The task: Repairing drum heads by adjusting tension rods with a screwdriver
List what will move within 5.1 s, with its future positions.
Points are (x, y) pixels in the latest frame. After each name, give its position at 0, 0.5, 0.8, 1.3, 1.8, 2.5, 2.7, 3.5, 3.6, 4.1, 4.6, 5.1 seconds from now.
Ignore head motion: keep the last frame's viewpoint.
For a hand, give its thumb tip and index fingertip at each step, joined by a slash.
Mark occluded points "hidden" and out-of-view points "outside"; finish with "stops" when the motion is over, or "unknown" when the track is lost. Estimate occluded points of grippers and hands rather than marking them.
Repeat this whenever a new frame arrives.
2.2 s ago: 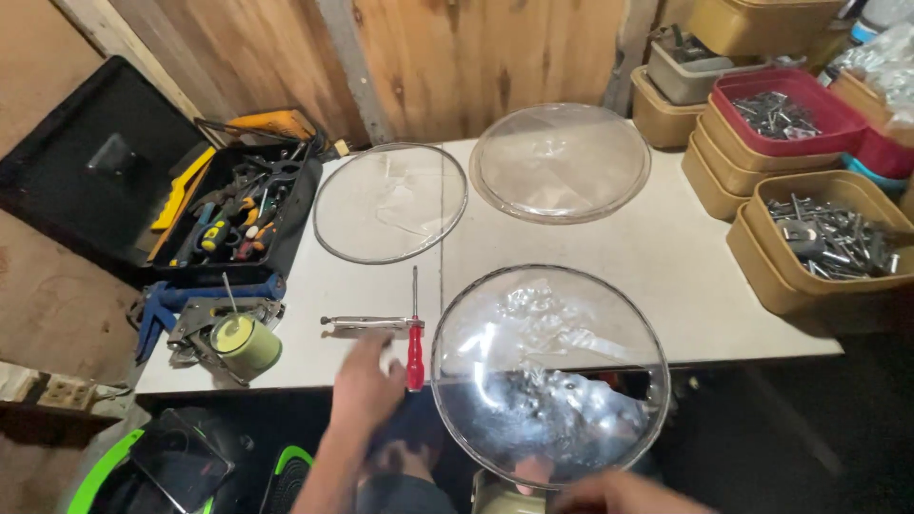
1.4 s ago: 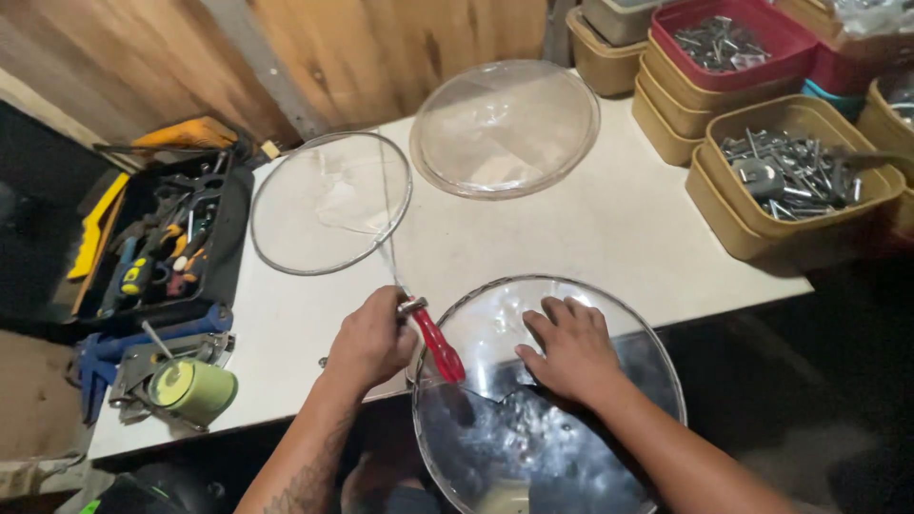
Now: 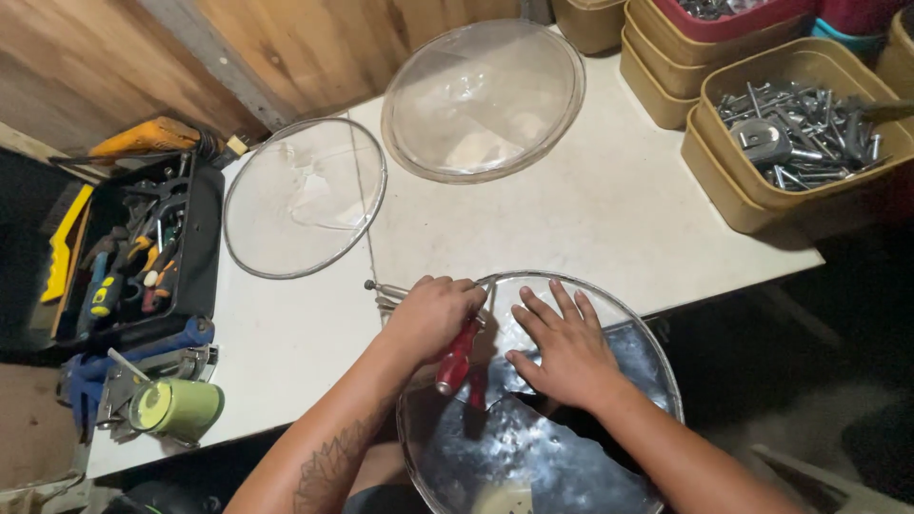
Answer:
red-handled screwdriver clamped in locking pliers: (471, 328) (476, 320) (476, 324) (468, 356) (474, 334) (482, 337) (485, 349) (493, 337) (497, 346) (491, 337) stops
shiny torn clear drum head with metal rim: (540, 405) (539, 403) (564, 404) (563, 421) stops
left hand: (478, 312)/(473, 312) (477, 308)/(483, 305) (473, 310)/(484, 311) (468, 335)/(474, 336) (478, 329)/(486, 320) (478, 331)/(489, 326) (480, 335)/(488, 333) (486, 335)/(493, 328) (491, 341)/(498, 334) (491, 333)/(494, 329) (494, 339)/(497, 325) (496, 342)/(499, 328)
right hand: (510, 356)/(516, 309) (512, 358)/(516, 310) (526, 362)/(519, 313) (503, 373)/(512, 303) stops

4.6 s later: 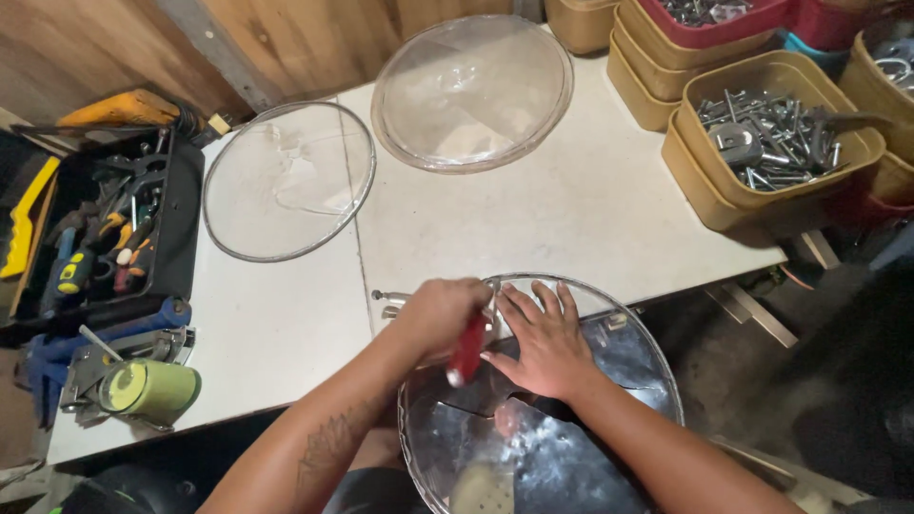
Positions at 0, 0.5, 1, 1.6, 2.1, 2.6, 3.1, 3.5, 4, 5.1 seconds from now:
red-handled screwdriver clamped in locking pliers: (477, 321) (483, 323) (479, 325) (485, 313) (491, 322) (492, 331) (497, 328) (491, 323) (449, 334) (458, 330)
left hand: (480, 325)/(484, 311) (483, 328)/(486, 314) (479, 331)/(485, 313) (492, 331)/(488, 312) (493, 329)/(493, 314) (489, 332)/(495, 316) (491, 334)/(500, 313) (486, 330)/(492, 317) (452, 327)/(457, 320) (459, 322)/(461, 327)
right hand: (491, 358)/(500, 298) (489, 355)/(499, 302) (490, 356)/(499, 305) (489, 355)/(500, 308) (492, 358)/(503, 315) (497, 361)/(504, 317) (500, 360)/(505, 317) (492, 364)/(497, 318) (466, 378)/(466, 323) (463, 380)/(470, 330)

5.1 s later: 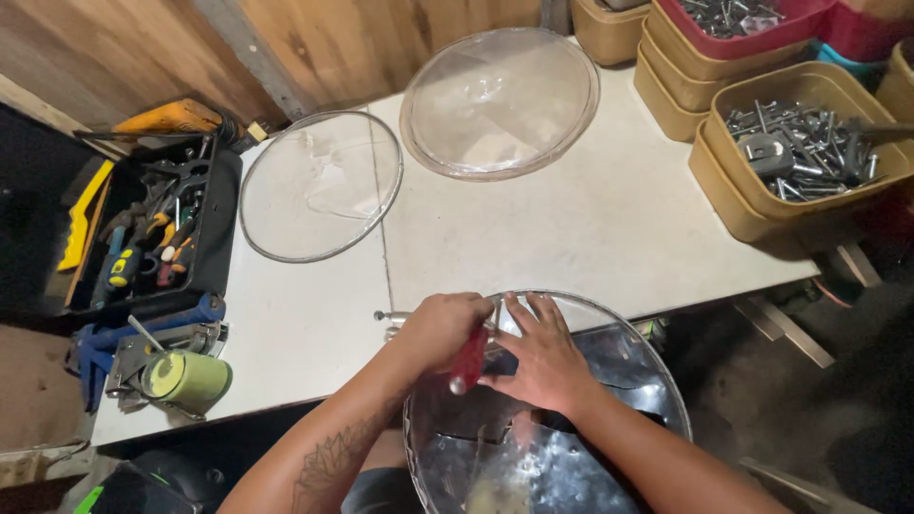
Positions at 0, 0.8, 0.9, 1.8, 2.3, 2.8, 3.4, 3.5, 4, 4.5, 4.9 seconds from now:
red-handled screwdriver clamped in locking pliers: (480, 333) (486, 339) (484, 329) (485, 327) (493, 339) (493, 328) (498, 328) (498, 345) (504, 331) stops
left hand: (481, 325)/(482, 330) (476, 352)/(489, 328) (484, 330)/(489, 324) (490, 335)/(488, 323) (490, 344)/(492, 333) (490, 338)/(500, 319) (499, 340)/(497, 326) (496, 348)/(500, 331) stops
right hand: (483, 382)/(491, 333) (481, 378)/(493, 341) (479, 380)/(493, 341) (481, 380)/(492, 342) (483, 379)/(497, 344) (483, 380)/(495, 343) (486, 375)/(501, 348) stops

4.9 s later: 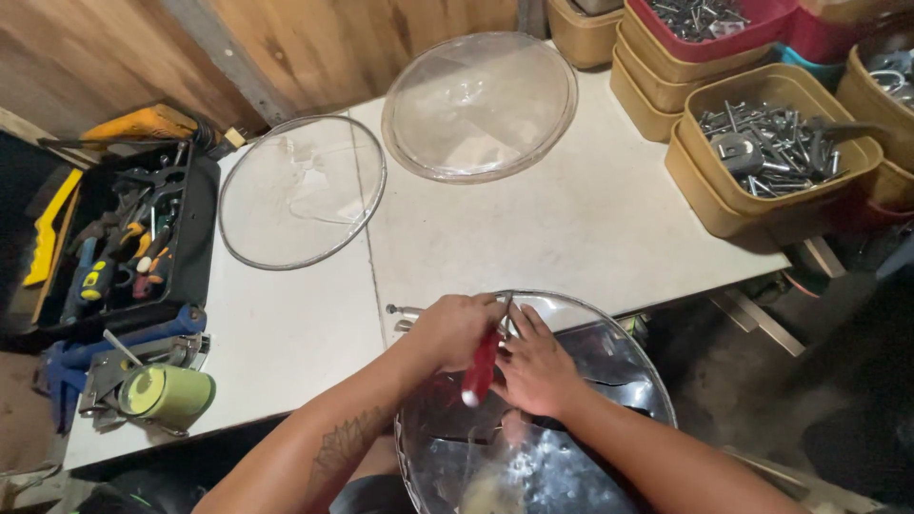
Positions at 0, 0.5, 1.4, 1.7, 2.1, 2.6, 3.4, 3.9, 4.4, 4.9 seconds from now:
red-handled screwdriver clamped in locking pliers: (493, 337) (497, 336) (502, 333) (501, 333) (503, 352) (506, 347) (503, 329) stops
left hand: (491, 349)/(494, 331) (495, 349)/(499, 330) (496, 343)/(501, 323) (497, 347)/(502, 327) (499, 350)/(503, 337) (499, 343)/(510, 325) (506, 332)/(504, 320) stops

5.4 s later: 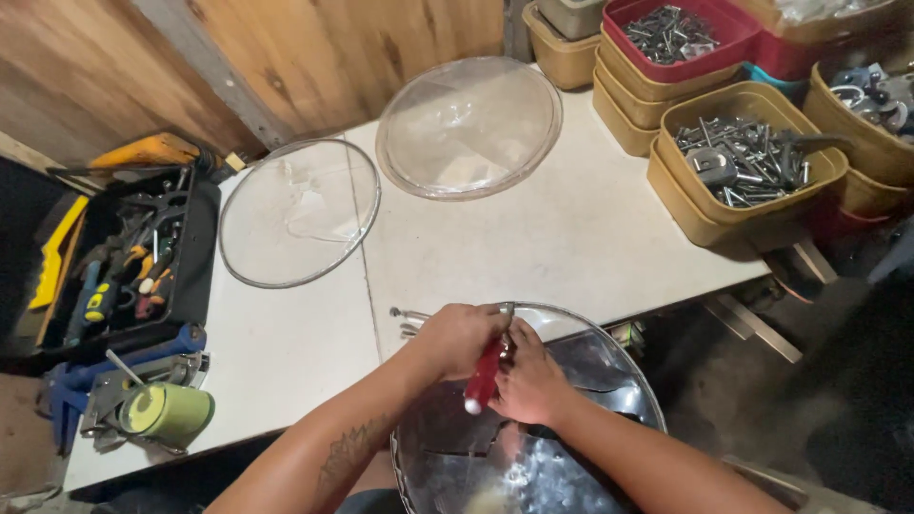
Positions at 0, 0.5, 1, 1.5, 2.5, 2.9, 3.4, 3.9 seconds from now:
red-handled screwdriver clamped in locking pliers: (497, 346) (503, 351) (504, 342) (507, 356) (515, 354) (513, 346) (515, 359) (483, 309)
left hand: (495, 345)/(497, 337) (498, 351)/(502, 337) (498, 344)/(504, 334) (504, 356)/(508, 341) (513, 363)/(515, 340) (508, 350)/(513, 336) (513, 358)/(523, 340) (488, 299)/(494, 290)
right hand: (479, 397)/(476, 357) (471, 399)/(470, 344) (468, 392)/(468, 342) (474, 399)/(472, 344) (466, 395)/(478, 333) (467, 396)/(477, 334) (469, 396)/(474, 337) (461, 385)/(458, 337)

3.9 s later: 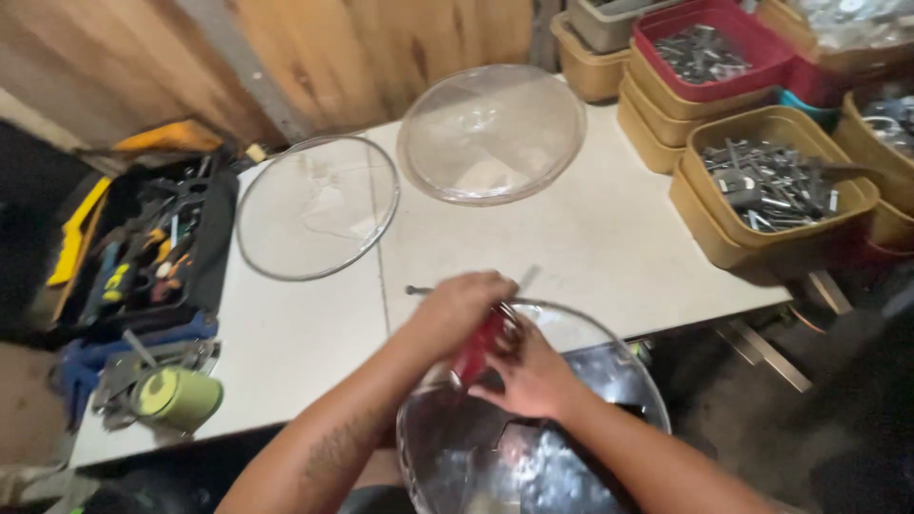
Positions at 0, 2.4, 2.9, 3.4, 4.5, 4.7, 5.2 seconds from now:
red-handled screwdriver clamped in locking pliers: (496, 317) (388, 311) stops
shiny torn clear drum head with metal rim: (534, 424) (524, 369) stops

